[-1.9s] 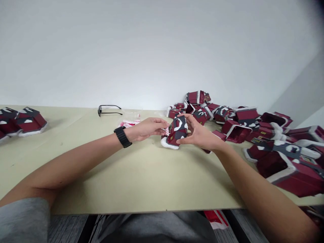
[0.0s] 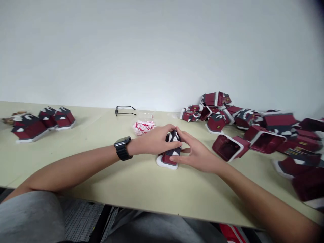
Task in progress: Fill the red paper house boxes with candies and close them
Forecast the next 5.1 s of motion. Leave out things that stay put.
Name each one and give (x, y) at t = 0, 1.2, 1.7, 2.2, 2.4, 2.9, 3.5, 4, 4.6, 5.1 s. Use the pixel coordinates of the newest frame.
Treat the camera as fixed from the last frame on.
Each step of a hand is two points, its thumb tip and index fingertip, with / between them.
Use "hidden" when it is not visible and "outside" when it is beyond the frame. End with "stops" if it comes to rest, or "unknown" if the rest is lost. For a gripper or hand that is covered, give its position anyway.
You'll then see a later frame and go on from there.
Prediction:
red paper house with dark snowy roof: (170, 149) (45, 129) stops
red paper house with dark snowy roof: (229, 146) (228, 147) (208, 145) (205, 144) (205, 144) (186, 133) (182, 138) (190, 134) (196, 128) (194, 128)
small red and white striped candy piece: hidden hidden hidden (155, 116) (155, 108) (172, 121) (167, 134) hidden hidden hidden
left hand: (183, 144)/(180, 133) (92, 111)/(92, 105) (153, 112)/(151, 110) (158, 117)/(157, 115) (158, 111)/(155, 111) (167, 122)/(164, 126) (167, 134)/(162, 131) (180, 133)/(175, 134) (192, 121)/(188, 122) (193, 121)/(189, 123)
right hand: (170, 158)/(171, 126) (217, 130)/(219, 125) (199, 139)/(195, 129) (199, 143)/(196, 130) (201, 142)/(196, 132) (192, 137)/(188, 134) (186, 139)/(191, 131) (188, 132)/(187, 131) (196, 125)/(193, 125) (194, 126)/(191, 126)

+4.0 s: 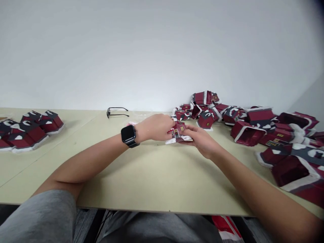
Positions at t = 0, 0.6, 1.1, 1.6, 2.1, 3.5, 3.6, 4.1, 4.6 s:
red paper house with dark snowy roof: (179, 133) (184, 126) (182, 127) (186, 125) (186, 126) (183, 125) (178, 130) (84, 152) (61, 135)
small red and white striped candy piece: hidden hidden hidden (183, 116) (182, 116) (177, 124) (173, 132) hidden hidden
left hand: (170, 132)/(166, 133) (180, 120)/(177, 121) (181, 120)/(178, 122) (180, 117)/(178, 120) (180, 117)/(179, 121) (184, 131)/(179, 118) (175, 139)/(173, 123) (76, 151)/(87, 135) (77, 135)/(77, 130)
right hand: (178, 131)/(177, 130) (185, 124)/(182, 124) (183, 125)/(180, 125) (186, 122)/(182, 121) (186, 122)/(182, 122) (183, 123)/(185, 121) (180, 129)/(180, 123) (183, 123)/(178, 119) (181, 126)/(177, 120)

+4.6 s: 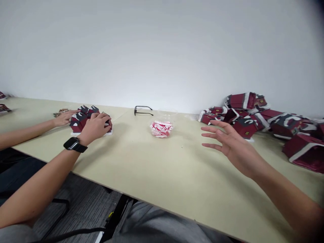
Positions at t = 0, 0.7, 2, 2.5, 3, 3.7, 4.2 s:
red paper house with dark snowy roof: (103, 124) (90, 120) stops
red paper house with dark snowy roof: (245, 128) (245, 128) (216, 137) (216, 138) (217, 135) (217, 134) (220, 130)
small red and white striped candy piece: hidden hidden hidden hidden (169, 119) (205, 129) (204, 129)
left hand: (113, 125)/(112, 121) (128, 114)/(129, 114) (163, 126)/(165, 124) (164, 127)/(164, 126) (168, 119)/(170, 120) (207, 134)/(203, 131) (209, 125)/(202, 129)
right hand: (216, 129)/(210, 122) (216, 133)/(213, 125) (219, 136)/(224, 117) (212, 146)/(216, 122) (214, 143)/(216, 122) (218, 146)/(215, 125) (214, 145)/(220, 115)

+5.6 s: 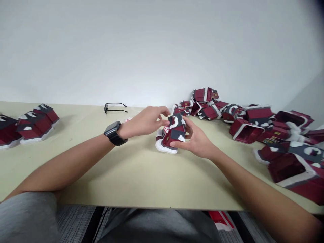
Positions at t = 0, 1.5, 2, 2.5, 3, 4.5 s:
red paper house with dark snowy roof: (172, 134) hidden (57, 120) stops
red paper house with dark snowy roof: (181, 111) (181, 111) (183, 110) (182, 117) (180, 128) (183, 136)
left hand: (169, 122)/(170, 120) (90, 117)/(89, 107) (177, 113)/(180, 109) (190, 116)/(187, 112) (143, 117)/(141, 116) (159, 118)/(160, 120)
right hand: (169, 144)/(175, 117) (166, 145)/(162, 134) (175, 135)/(170, 126) (183, 128)/(177, 118) (181, 131)/(180, 118) (181, 137)/(180, 112)

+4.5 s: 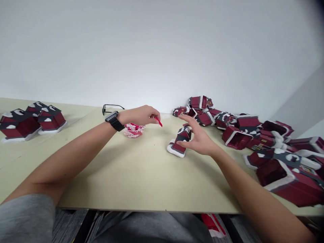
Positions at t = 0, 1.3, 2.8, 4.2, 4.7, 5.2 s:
red paper house with dark snowy roof: (181, 140) (183, 126) (181, 128) (151, 154) outside outside
small red and white striped candy piece: (159, 122) (176, 126) (173, 127) hidden hidden hidden
left hand: (158, 122)/(159, 124) (179, 122)/(177, 119) (179, 124)/(170, 133) (158, 151)/(156, 137) outside (54, 120)/(49, 113)
right hand: (178, 141)/(178, 117) (179, 139)/(187, 109) (174, 142)/(183, 112) (165, 156)/(169, 121) (167, 149)/(170, 122) (168, 144)/(168, 124)

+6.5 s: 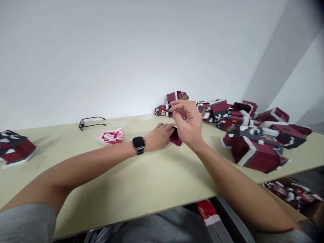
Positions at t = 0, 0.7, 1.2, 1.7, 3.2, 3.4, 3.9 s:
red paper house with dark snowy roof: hidden (150, 136) (150, 135) (149, 131) (144, 131) (143, 133) (142, 136)
small red and white striped candy piece: hidden hidden (119, 133) hidden (139, 132) (138, 135) (139, 139)
right hand: (176, 113)/(170, 114) (155, 138)/(154, 128) (154, 135)/(155, 127) (150, 129)/(155, 124) (142, 138)/(152, 124) (140, 141)/(150, 126) (140, 143)/(147, 129)

